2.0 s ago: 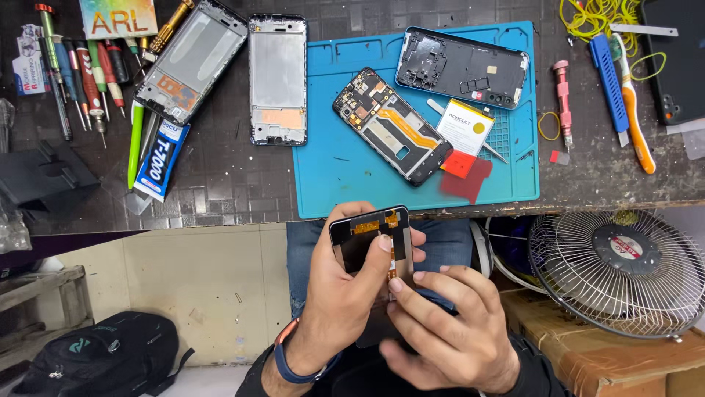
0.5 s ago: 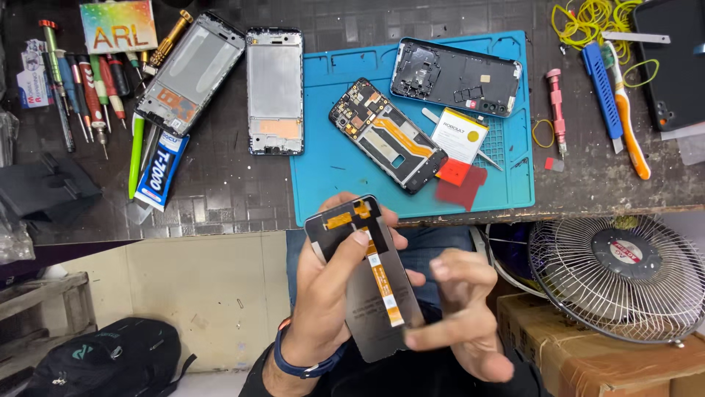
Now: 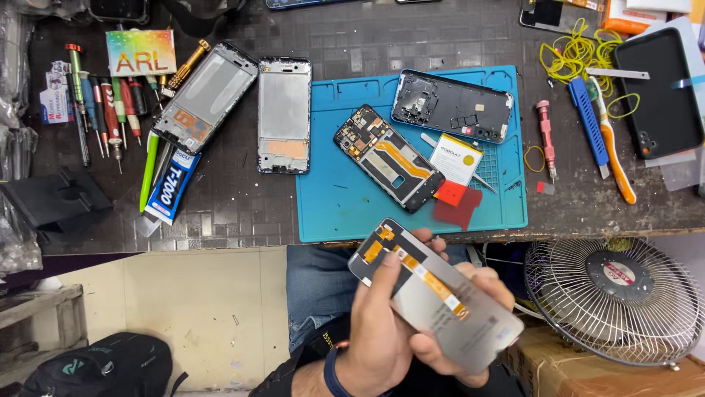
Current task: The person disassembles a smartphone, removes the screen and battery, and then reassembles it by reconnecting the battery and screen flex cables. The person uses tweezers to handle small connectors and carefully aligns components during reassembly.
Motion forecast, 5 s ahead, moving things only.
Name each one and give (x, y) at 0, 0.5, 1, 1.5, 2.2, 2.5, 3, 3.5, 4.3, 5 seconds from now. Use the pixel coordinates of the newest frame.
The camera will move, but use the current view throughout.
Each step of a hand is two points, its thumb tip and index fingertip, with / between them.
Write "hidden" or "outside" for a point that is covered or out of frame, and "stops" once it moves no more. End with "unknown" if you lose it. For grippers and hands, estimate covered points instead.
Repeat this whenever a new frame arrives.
phone display panel with orange flex cable: (435, 296) (526, 312) (500, 196) (466, 176) (454, 198) (432, 210) (417, 217) (410, 204) (406, 202) hidden
phone chassis with exposed circuit board: (389, 158) (389, 158) (389, 158) (378, 169) (378, 168) (365, 179) (368, 201) (390, 211) (391, 200) (410, 199)
left hand: (389, 255)/(421, 238) (386, 212)/(357, 179) (356, 163)/(327, 139) (407, 141)/(345, 137) (399, 143)/(346, 112) (362, 189)/(351, 112) (381, 234)/(372, 140) (399, 254)/(405, 158) (404, 241)/(398, 148) (363, 175)/(393, 141)
right hand: (415, 354)/(484, 276) (524, 379)/(559, 270) (540, 214)/(469, 151) (496, 175)/(442, 137) (445, 210)/(445, 154) (418, 254)/(429, 173) (400, 263)/(414, 174) (389, 265)/(420, 186) (384, 258)/(406, 192) (450, 206)/(424, 180)

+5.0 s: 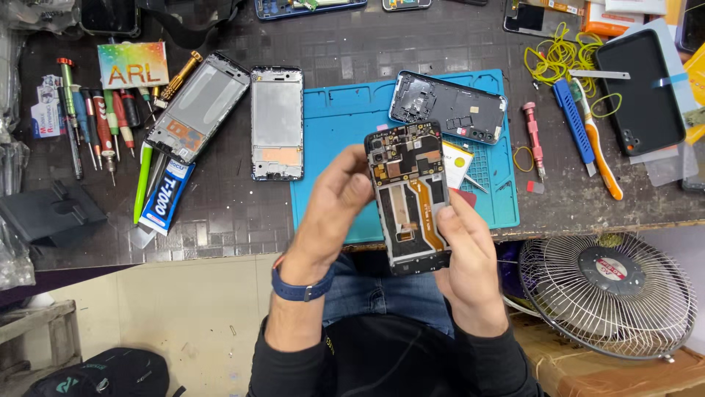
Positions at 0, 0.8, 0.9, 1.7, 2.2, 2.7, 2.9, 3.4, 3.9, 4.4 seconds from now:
phone chassis with exposed circuit board: (411, 198) (344, 188) (345, 190) (340, 185) (342, 184) (349, 190) (366, 199) (382, 210) (397, 213) (390, 208)
white battery with yellow edges: (454, 164) (439, 167) (438, 169) (527, 123) (573, 101) (545, 124) (508, 136) (439, 158) stops
translucent red plastic film: (465, 201) (446, 200) (443, 197) (527, 177) (535, 172) (543, 168) (508, 162) (433, 175) (439, 160) (439, 160)
left hand: (362, 177)/(389, 144) (284, 160)/(358, 136) (286, 159)/(358, 137) (279, 158)/(353, 135) (282, 159)/(353, 134) (292, 161)/(362, 139) (323, 161)/(386, 148) (327, 165)/(412, 159) (340, 170)/(412, 181) (342, 169)/(407, 167)
right hand: (446, 207)/(419, 182) (428, 191)/(476, 159) (422, 187)/(476, 155) (530, 134)/(550, 111) (573, 95)/(598, 117) (561, 133)/(568, 120) (521, 125)/(537, 108) (440, 139)/(447, 114) (396, 230)/(398, 217) (396, 238)/(399, 225)

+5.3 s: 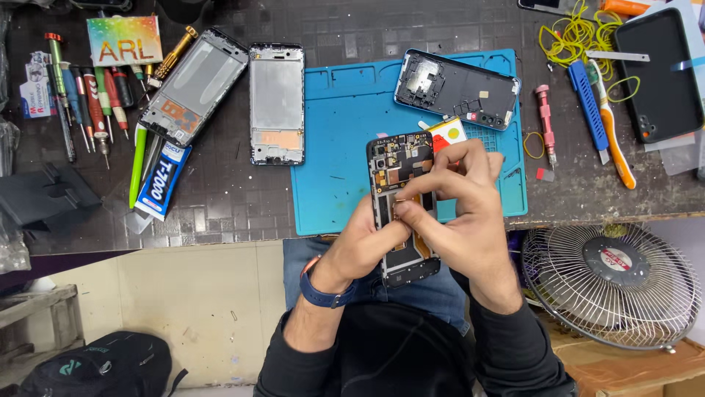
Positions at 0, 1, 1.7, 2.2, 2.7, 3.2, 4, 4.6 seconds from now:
left hand: (405, 228)/(415, 225) (411, 214)/(420, 180) (405, 208)/(417, 184) (407, 210)/(421, 199) (405, 208)/(419, 204) (406, 207)/(416, 203) (409, 208)/(415, 208) (411, 207)/(417, 202)
right hand: (397, 209)/(404, 195) (409, 203)/(421, 194) (410, 198)/(419, 189) (412, 201)/(421, 194) stops

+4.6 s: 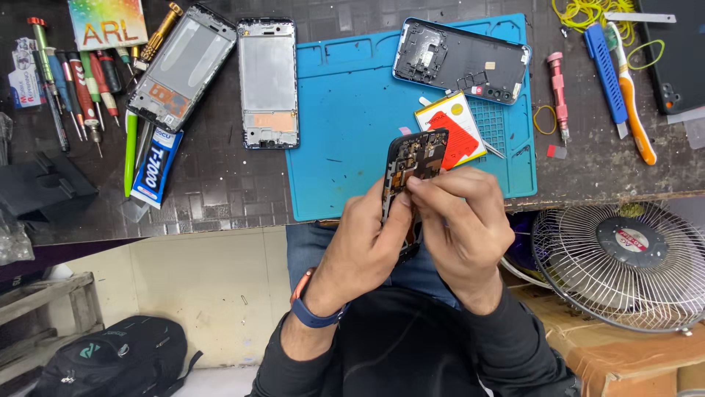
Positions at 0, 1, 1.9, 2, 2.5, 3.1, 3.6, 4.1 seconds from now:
phone chassis with exposed circuit board: (410, 195) (417, 195) (393, 199) (376, 196) (352, 187) (344, 186) (339, 179) (351, 174)
white battery with yellow edges: (451, 128) (451, 128) (451, 128) (451, 128) (451, 128) (451, 128) (442, 142) (379, 217)
translucent red plastic film: (453, 138) (453, 138) (453, 138) (453, 138) (444, 138) (509, 119) (585, 98) (585, 98)
left hand: (407, 195)/(414, 190) (419, 200)/(426, 169) (388, 186)/(415, 157) (370, 183)/(397, 152) (347, 191)/(373, 146) (338, 185)/(362, 141) (328, 177)/(354, 131) (306, 158)/(363, 123)
right hand: (411, 190)/(417, 179) (422, 196)/(428, 186) (450, 196)/(460, 186) (464, 183)/(480, 161) (434, 149)/(481, 123) (570, 128)/(633, 91) (432, 159)/(478, 136) (414, 222)/(443, 179)

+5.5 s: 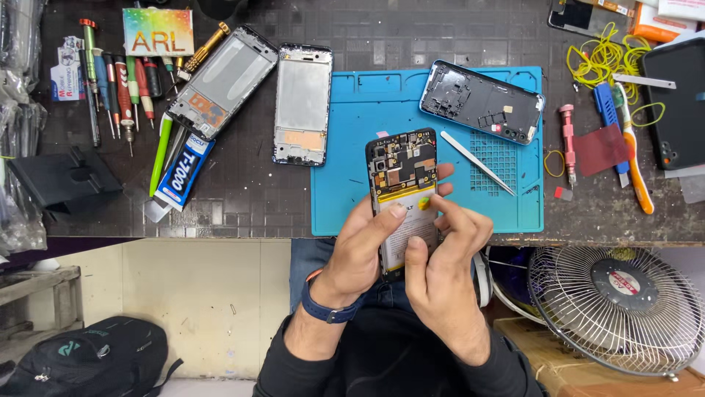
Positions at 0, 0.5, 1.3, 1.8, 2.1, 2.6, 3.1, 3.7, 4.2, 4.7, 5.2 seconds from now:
phone chassis with exposed circuit board: (405, 202) (416, 219) (424, 228) (426, 227) (426, 227) (421, 230) (422, 236) (436, 237) (438, 237) (434, 235) (434, 233)
white battery with yellow edges: (408, 228) (413, 241) (421, 252) (425, 248) (427, 245) (429, 238) hidden hidden hidden hidden hidden
left hand: (398, 204)/(429, 166) (418, 226)/(439, 184) (423, 237)/(441, 200) (427, 236)/(447, 194) (428, 233)/(444, 189) (431, 242)/(436, 187) (433, 255)/(428, 189) (453, 272)/(434, 197) (454, 269)/(435, 194) (453, 266)/(431, 193) (446, 264)/(434, 188)
right hand: (416, 240)/(441, 199) (430, 220)/(430, 202) (428, 213)/(437, 212) (427, 219)/(437, 211) (431, 220)/(435, 211) (433, 230)/(432, 216) (437, 248)/(430, 228) (453, 264)/(443, 239) (456, 263)/(448, 235) (451, 260)/(446, 234) (448, 257)/(450, 225)

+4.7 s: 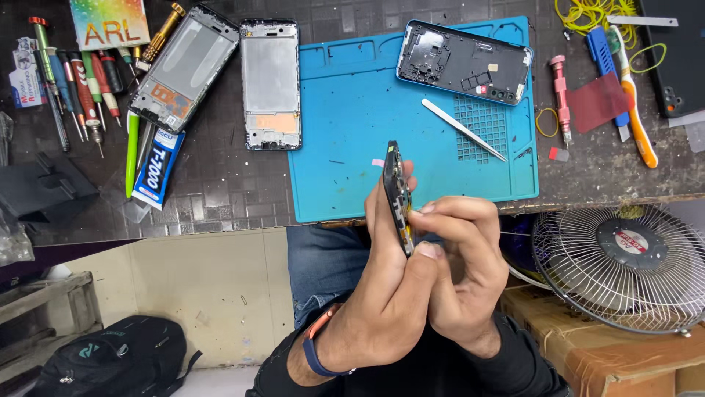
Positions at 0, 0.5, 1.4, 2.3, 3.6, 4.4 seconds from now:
phone chassis with exposed circuit board: (402, 221) (403, 218) (399, 213) (409, 143) (422, 210) (415, 213)
white battery with yellow edges: hidden hidden hidden (396, 158) (428, 218) (420, 224)
left hand: (425, 252)/(396, 175) (418, 250)/(400, 169) (408, 245)/(396, 166) (395, 148)/(420, 108) (437, 241)/(410, 144) (428, 241)/(397, 147)
right hand: (426, 245)/(418, 217) (424, 242)/(421, 208) (417, 235)/(415, 201) (404, 142)/(407, 131) (434, 201)/(432, 192) (428, 215)/(425, 200)

